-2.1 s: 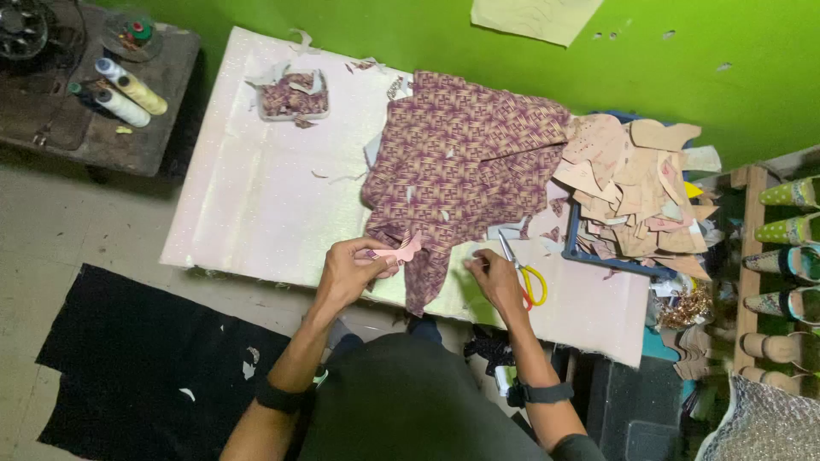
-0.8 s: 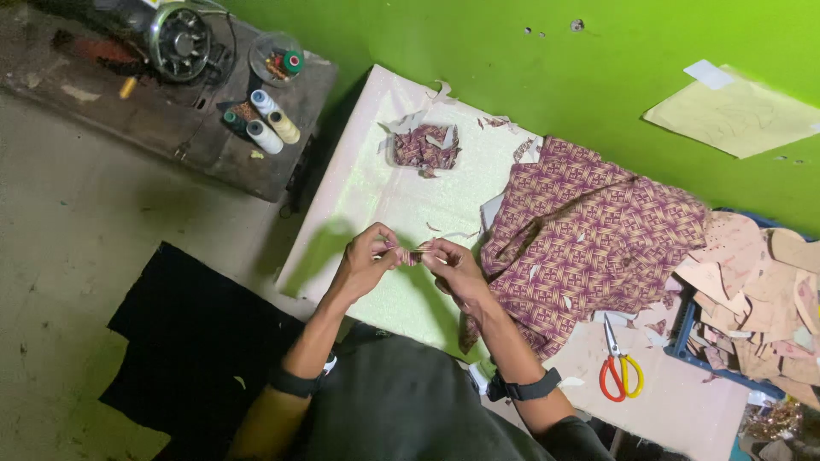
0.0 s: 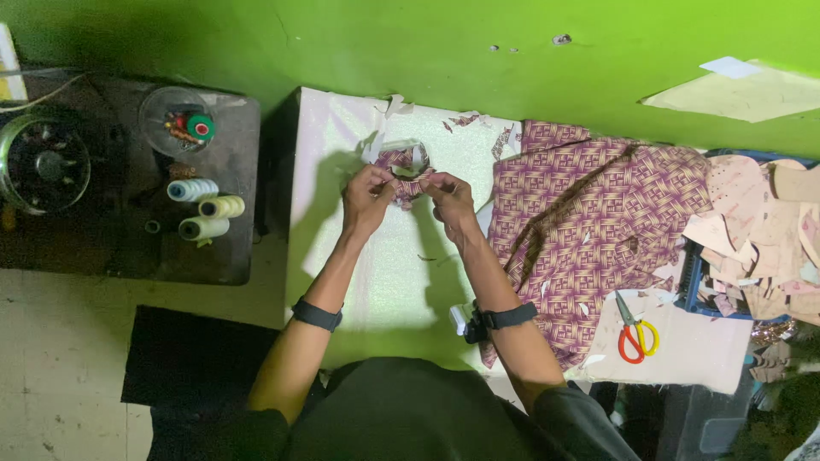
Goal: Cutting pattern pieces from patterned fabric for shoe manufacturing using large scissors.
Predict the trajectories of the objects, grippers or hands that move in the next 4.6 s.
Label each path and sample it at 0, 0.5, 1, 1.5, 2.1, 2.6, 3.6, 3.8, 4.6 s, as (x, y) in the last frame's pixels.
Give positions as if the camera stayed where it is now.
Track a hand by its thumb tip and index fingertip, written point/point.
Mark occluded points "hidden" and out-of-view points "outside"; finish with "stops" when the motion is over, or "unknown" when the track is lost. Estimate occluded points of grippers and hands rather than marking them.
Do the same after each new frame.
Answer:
pink paper template: (428, 182) hidden hidden hidden (426, 198) (477, 280) (633, 390) (627, 380) (566, 361)
large purple patterned fabric: (589, 224) (589, 224) (589, 224) (589, 224) (589, 224) (589, 224) (589, 224) (589, 224) (569, 227)
small purple patterned fabric cutout: (407, 183) (400, 171) (387, 170) (376, 149) (393, 149) hidden hidden hidden hidden
left hand: (395, 183)/(390, 180) (386, 194)/(374, 182) (373, 159)/(371, 157) (374, 151)/(369, 143) (381, 186)/(378, 181) (469, 286)/(468, 284) (615, 380)/(612, 378) (613, 381)/(611, 379) (507, 350)/(498, 340)
right hand: (424, 185)/(424, 182) (438, 193)/(438, 194) (407, 159)/(409, 159) (378, 122)/(383, 122) (440, 167)/(428, 167) (507, 274)/(501, 265) (677, 399)/(645, 387) (635, 382)/(626, 370) (576, 357)/(569, 354)

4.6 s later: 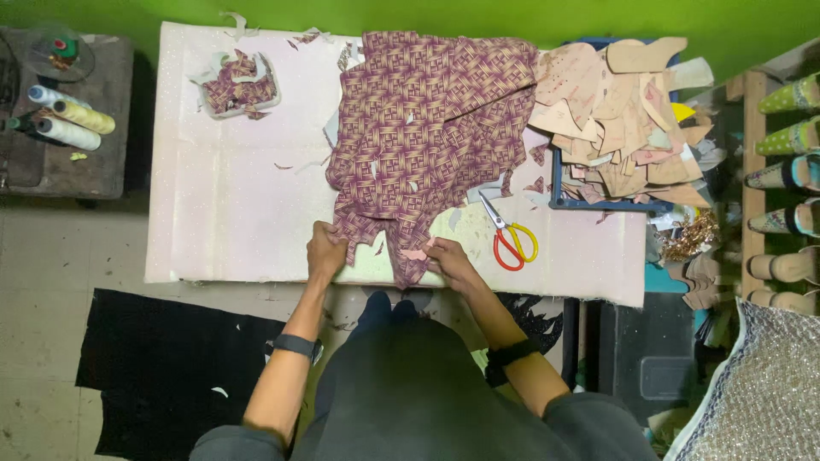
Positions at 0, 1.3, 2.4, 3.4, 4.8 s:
pink paper template: (415, 254) (393, 121) (394, 163) (383, 169) (377, 164)
large purple patterned fabric: (423, 134) (414, 98) (436, 99) stops
left hand: (343, 240)/(333, 230) (348, 150)/(365, 151) (387, 183)/(389, 161) (379, 181)/(381, 156) (381, 170)/(376, 147)
right hand: (423, 247)/(420, 247) (408, 123)/(402, 117) (413, 155)/(418, 145) (406, 157)/(408, 152) (400, 148)/(404, 137)

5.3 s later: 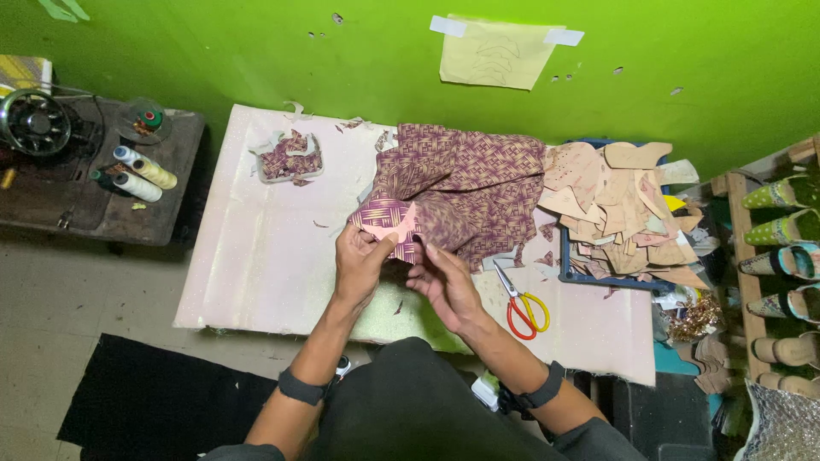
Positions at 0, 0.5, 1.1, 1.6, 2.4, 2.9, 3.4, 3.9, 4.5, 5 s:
pink paper template: (396, 230) (404, 236) (409, 242) (409, 242) (403, 245) (403, 252) (398, 249) (397, 240) (395, 235) (394, 233)
large purple patterned fabric: (455, 187) (454, 186) (454, 185) (452, 184) (458, 195) (476, 196) (469, 190) (460, 193) (475, 196) (477, 198)
scissors with red and yellow handles: (518, 300) (518, 300) (518, 300) (518, 300) (518, 300) (521, 301) (519, 298) (486, 296) (438, 307) (422, 291)
left hand: (395, 235)/(387, 215) (400, 242)/(392, 220) (407, 246)/(400, 227) (410, 245)/(403, 227) (398, 246)/(395, 228) (399, 251)/(397, 235) (393, 251)/(391, 240) (392, 241)/(390, 227) (389, 235)/(386, 226) (387, 234)/(382, 224)
right hand: (436, 247)/(422, 247) (438, 241)/(431, 236) (430, 234)/(433, 230) (427, 237)/(431, 234) (437, 286)/(429, 285) (510, 309)/(518, 299) (519, 306)/(534, 299) (483, 311)/(478, 318) (459, 302)/(415, 334) (436, 287)/(392, 309)

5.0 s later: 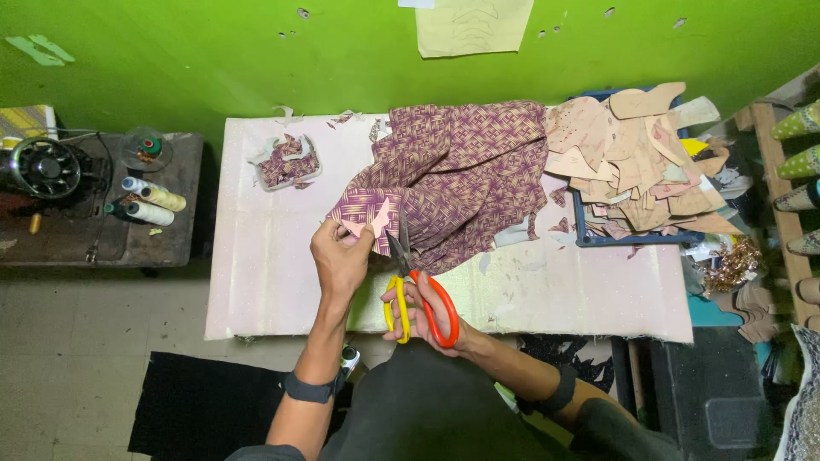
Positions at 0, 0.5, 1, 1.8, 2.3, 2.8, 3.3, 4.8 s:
pink paper template: (375, 224) (379, 226) (383, 224) (388, 228) (387, 227) (386, 226) (384, 226) (378, 240)
scissors with red and yellow handles: (411, 279) (406, 282) (404, 275) (405, 271) (408, 274) (409, 274) (408, 275) (440, 281)
right hand: (427, 273)/(386, 300) (415, 282)/(387, 293) (409, 279)/(384, 287) (409, 276)/(386, 283) (414, 276)/(395, 296) (412, 280)/(402, 302) (410, 280)/(404, 306) (463, 278)/(437, 309)

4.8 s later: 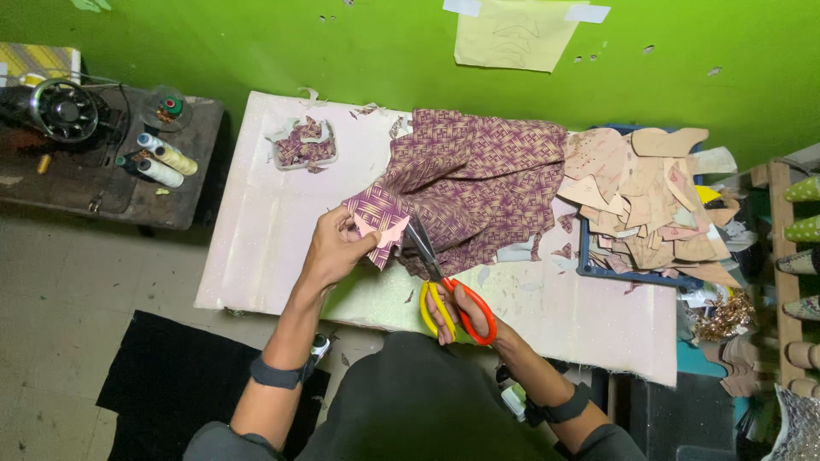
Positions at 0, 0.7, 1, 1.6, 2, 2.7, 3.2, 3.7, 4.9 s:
pink paper template: (387, 236) (392, 260) (393, 261) (394, 267) (396, 271) (397, 274) (398, 270) (404, 270) (412, 268)
large purple patterned fabric: (470, 183) (481, 187) (477, 183) (441, 195) (440, 197) (422, 209) (423, 210) (440, 202) (432, 207)
scissors with red and yellow handles: (442, 284) (458, 282) (464, 282) (474, 283) (474, 286) (473, 284) (473, 281) (474, 281) (462, 279)
left hand: (376, 234)/(376, 212) (383, 256)/(389, 237) (383, 257)/(388, 242) (385, 261)/(369, 246) (382, 267)/(362, 248) (386, 273)/(394, 260) (388, 268)/(393, 252) (392, 265)/(369, 251) (401, 268)/(397, 253)
right hand: (465, 285)/(434, 311) (491, 288)/(459, 309) (500, 291)/(476, 307) (501, 310)/(491, 299) (522, 311)/(487, 300) (524, 305)/(484, 301) (527, 300)/(487, 297) (508, 308)/(489, 296) (498, 317)/(470, 293)

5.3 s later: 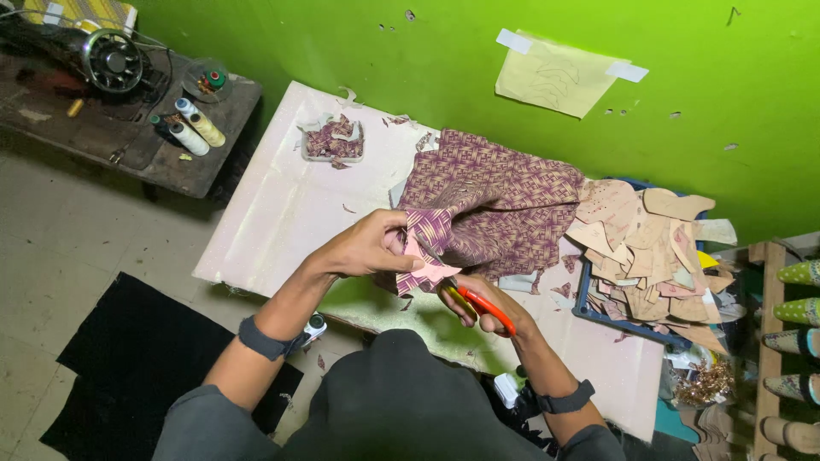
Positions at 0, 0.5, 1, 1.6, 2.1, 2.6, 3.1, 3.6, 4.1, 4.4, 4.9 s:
pink paper template: (429, 269) (437, 268) (443, 266) (448, 273) (354, 299) (415, 232) (430, 229) (442, 231) stops
large purple patterned fabric: (488, 202) (488, 202) (487, 201) (488, 201) (444, 205) stops
scissors with red and yellow handles: (460, 289) (459, 289) (455, 287) (455, 289) (478, 260) (492, 238) (515, 221) (522, 226) stops
small purple patterned fabric cutout: hidden hidden hidden hidden (341, 308) (411, 247) (429, 242) (440, 236) stops
left hand: (420, 266)/(424, 249) (427, 264)/(434, 244) (434, 264)/(441, 235) (438, 268)/(450, 233) (357, 294)/(369, 275) (404, 235)/(381, 152) (427, 229)/(387, 144) (428, 224)/(427, 218) (431, 223)/(430, 218) (430, 224)/(434, 214) (434, 223)/(431, 211)
right hand: (496, 325)/(452, 307) (483, 323)/(452, 305) (475, 323)/(447, 307) (472, 318)/(437, 292) (465, 290)/(462, 281) (449, 258)/(462, 245) (459, 229)/(483, 226) (464, 233)/(491, 230) stops

